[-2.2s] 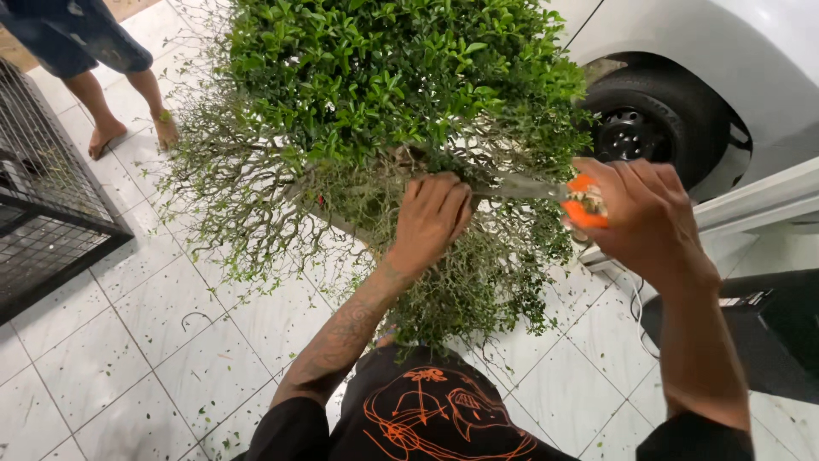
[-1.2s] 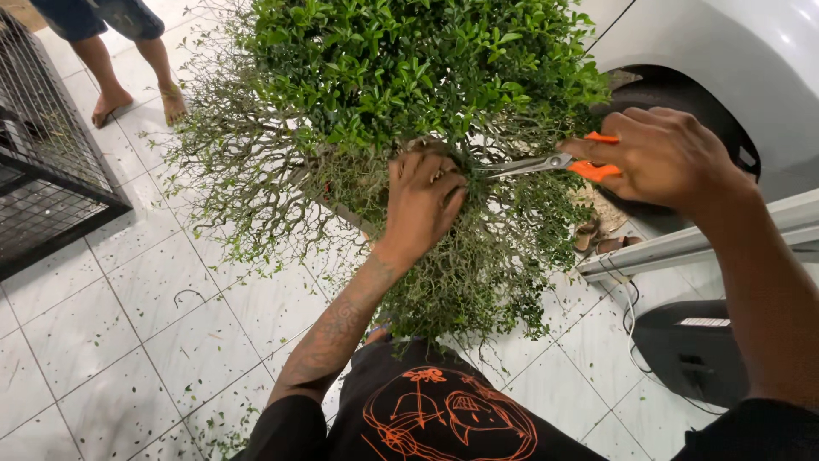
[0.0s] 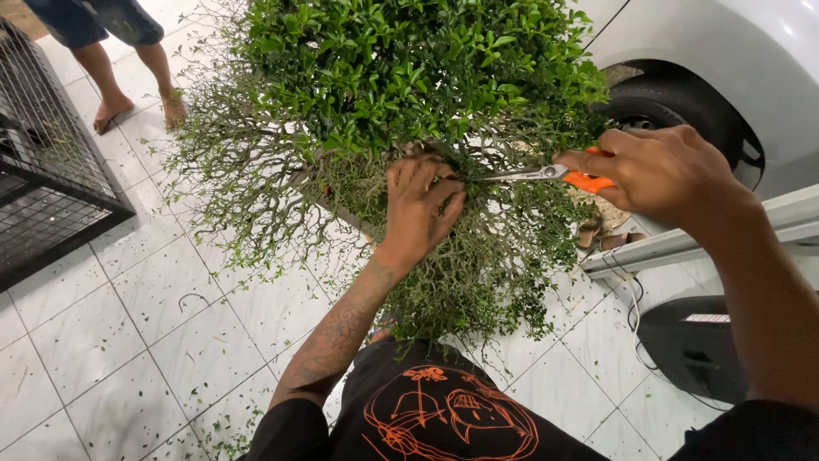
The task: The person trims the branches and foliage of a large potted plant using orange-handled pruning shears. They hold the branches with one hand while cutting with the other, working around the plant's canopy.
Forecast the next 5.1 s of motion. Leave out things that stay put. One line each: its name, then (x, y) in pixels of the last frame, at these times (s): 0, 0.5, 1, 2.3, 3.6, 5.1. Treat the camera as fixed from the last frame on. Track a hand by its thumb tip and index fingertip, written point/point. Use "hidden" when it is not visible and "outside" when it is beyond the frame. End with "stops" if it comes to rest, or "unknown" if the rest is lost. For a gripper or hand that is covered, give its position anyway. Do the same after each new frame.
orange-handled pruning shears: (566, 172) (572, 174) (567, 174) (561, 178) (559, 179) (584, 181)
right hand: (610, 192)/(564, 152) (605, 164)/(566, 155) (594, 164)/(563, 153) (593, 190)/(560, 159) (596, 192)/(556, 159) (599, 213)/(582, 159)

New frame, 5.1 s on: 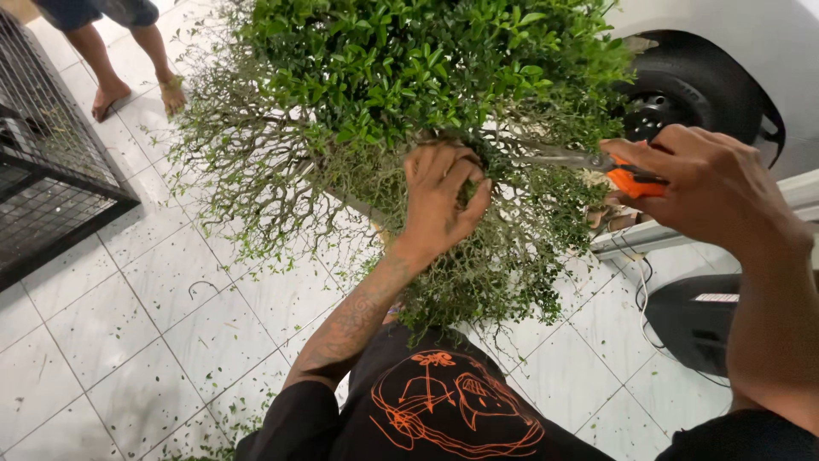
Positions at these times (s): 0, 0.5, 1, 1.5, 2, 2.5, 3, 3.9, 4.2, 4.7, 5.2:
orange-handled pruning shears: (609, 166) (600, 181) (591, 169) (585, 162) (587, 159) (522, 232) (517, 206) (516, 193) (523, 197) (521, 209) (521, 204)
left hand: (487, 183)/(478, 179) (484, 176)/(482, 168) (476, 170)/(474, 158) (476, 168)/(473, 156) (477, 170)/(474, 159) (485, 179)/(483, 166) (484, 185)/(482, 185) (494, 170)/(476, 130) (479, 146)/(469, 129) (471, 152)/(458, 145) (456, 134)/(449, 131)
right hand: (624, 200)/(608, 143) (628, 182)/(603, 161) (609, 165)/(595, 147) (603, 142)/(581, 141) (576, 171)/(585, 135) (548, 237)/(489, 245) (539, 190)/(487, 204) (533, 176)/(484, 195) (534, 185)/(496, 211) (507, 243)/(520, 200) (524, 239)/(528, 192)

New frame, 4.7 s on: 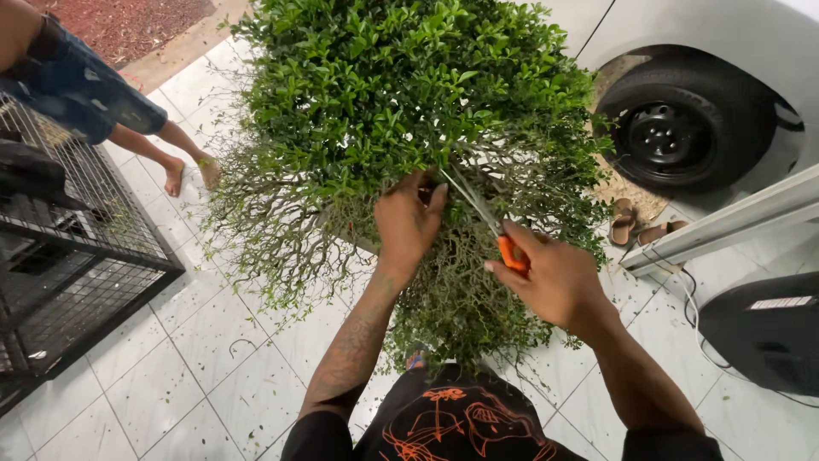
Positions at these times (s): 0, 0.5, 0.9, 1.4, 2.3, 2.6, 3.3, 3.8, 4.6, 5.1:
left hand: (449, 191)/(436, 187) (433, 178)/(428, 176) (428, 180)/(426, 177) (430, 185)/(426, 178) (438, 188)/(442, 173) (438, 191)/(444, 169) (439, 189)/(436, 164) (439, 191)/(441, 169) (439, 191)/(441, 170) (439, 190)/(435, 173)
right hand: (492, 268)/(501, 228) (514, 264)/(508, 219) (514, 252)/(506, 209) (517, 248)/(505, 208) (498, 259)/(482, 261) (498, 256)/(487, 261) (502, 265)/(503, 258) (495, 262)/(497, 253) (498, 260)/(498, 265) (505, 250)/(501, 247)

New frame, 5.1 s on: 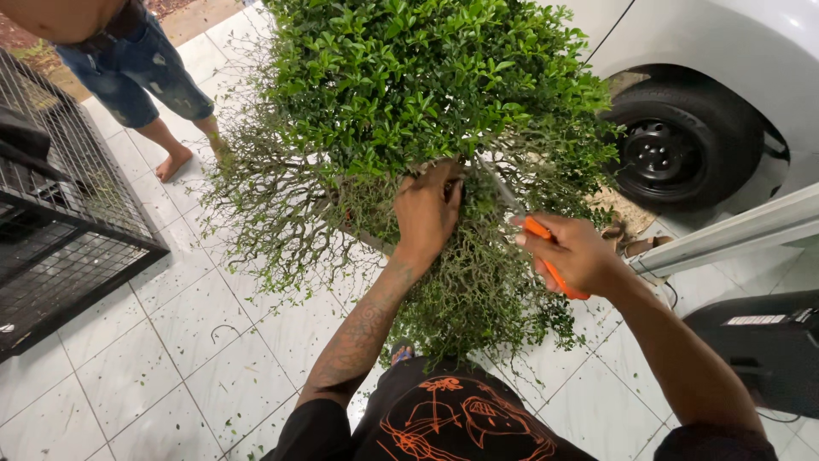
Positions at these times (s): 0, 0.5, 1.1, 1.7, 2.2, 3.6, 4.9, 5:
orange-handled pruning shears: (525, 219) (554, 179) (529, 184) (525, 184) (520, 178) (524, 160) (521, 170) (520, 170)
left hand: (458, 182)/(457, 164) (471, 185)/(461, 172) (462, 202)/(464, 182) (462, 203)/(465, 183) (462, 201)/(465, 184) stops
right hand: (523, 244)/(518, 242) (569, 203)/(560, 162) (541, 215)/(532, 174) (539, 212)/(526, 172) (539, 204)/(522, 166) (564, 158)/(539, 147) (549, 171)/(527, 154) (551, 173)/(529, 154)

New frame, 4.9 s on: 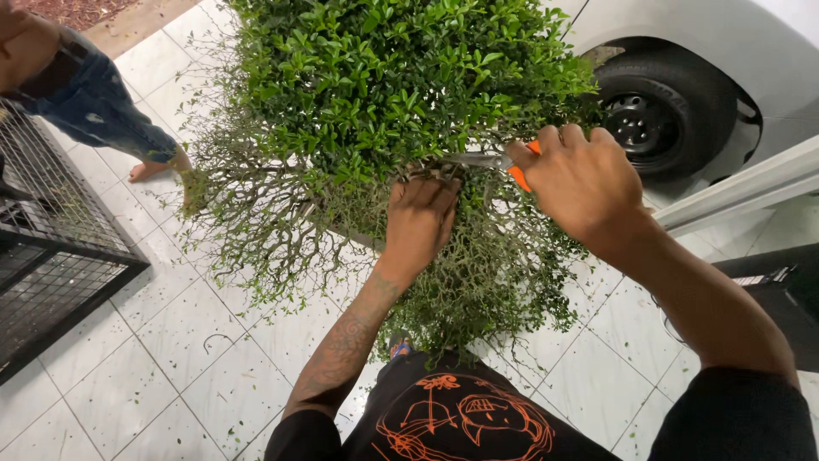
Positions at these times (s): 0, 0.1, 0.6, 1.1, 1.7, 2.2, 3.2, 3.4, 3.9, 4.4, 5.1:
orange-handled pruning shears: (513, 161) (513, 161) (508, 161) (504, 165) (574, 184) (572, 183) (569, 182) (575, 181) (570, 180) (566, 186) (581, 188)
left hand: (453, 201)/(455, 184) (453, 201)/(455, 184) (449, 204)/(455, 184) (450, 203)/(453, 184) (477, 211)/(477, 188) stops
right hand: (542, 161)/(518, 144) (544, 162)/(520, 144) (537, 162)/(519, 144) (532, 169)/(531, 165) (595, 214)/(574, 169) (587, 211)/(571, 166) (583, 207)/(567, 169) (593, 211)/(575, 165) (588, 207)/(568, 165) (584, 207)/(560, 172) (592, 211)/(581, 171)

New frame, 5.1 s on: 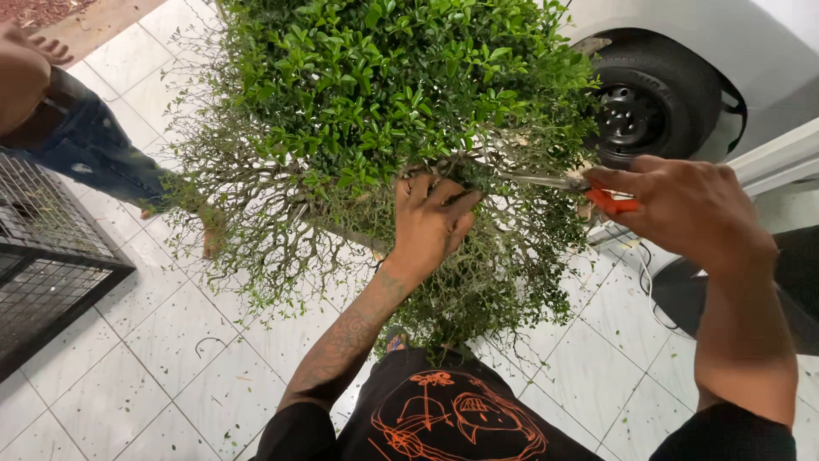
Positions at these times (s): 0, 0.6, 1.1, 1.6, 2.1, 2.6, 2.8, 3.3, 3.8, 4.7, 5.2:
orange-handled pruning shears: (586, 187) (574, 187) (578, 172) (556, 142) (553, 141) (549, 142) (552, 143) (564, 155) (568, 164) (567, 174) (614, 171)
left hand: (474, 212)/(477, 193) (475, 214)/(477, 196) (473, 213)/(477, 196) (476, 211)/(476, 199) (474, 213)/(476, 198) (474, 214)/(476, 198) (474, 213)/(476, 197) (475, 213)/(478, 196) (475, 214)/(478, 194) (474, 211)/(478, 191) (469, 183)/(464, 173)
right hand: (598, 211)/(585, 170) (594, 209)/(573, 173) (603, 190)/(576, 153) (622, 124)/(569, 129) (608, 130)/(625, 136) (592, 137)/(610, 130) (607, 133)/(629, 142) (605, 151)/(577, 148) (610, 169)/(571, 145) (595, 197)/(564, 153) (624, 202)/(622, 148)

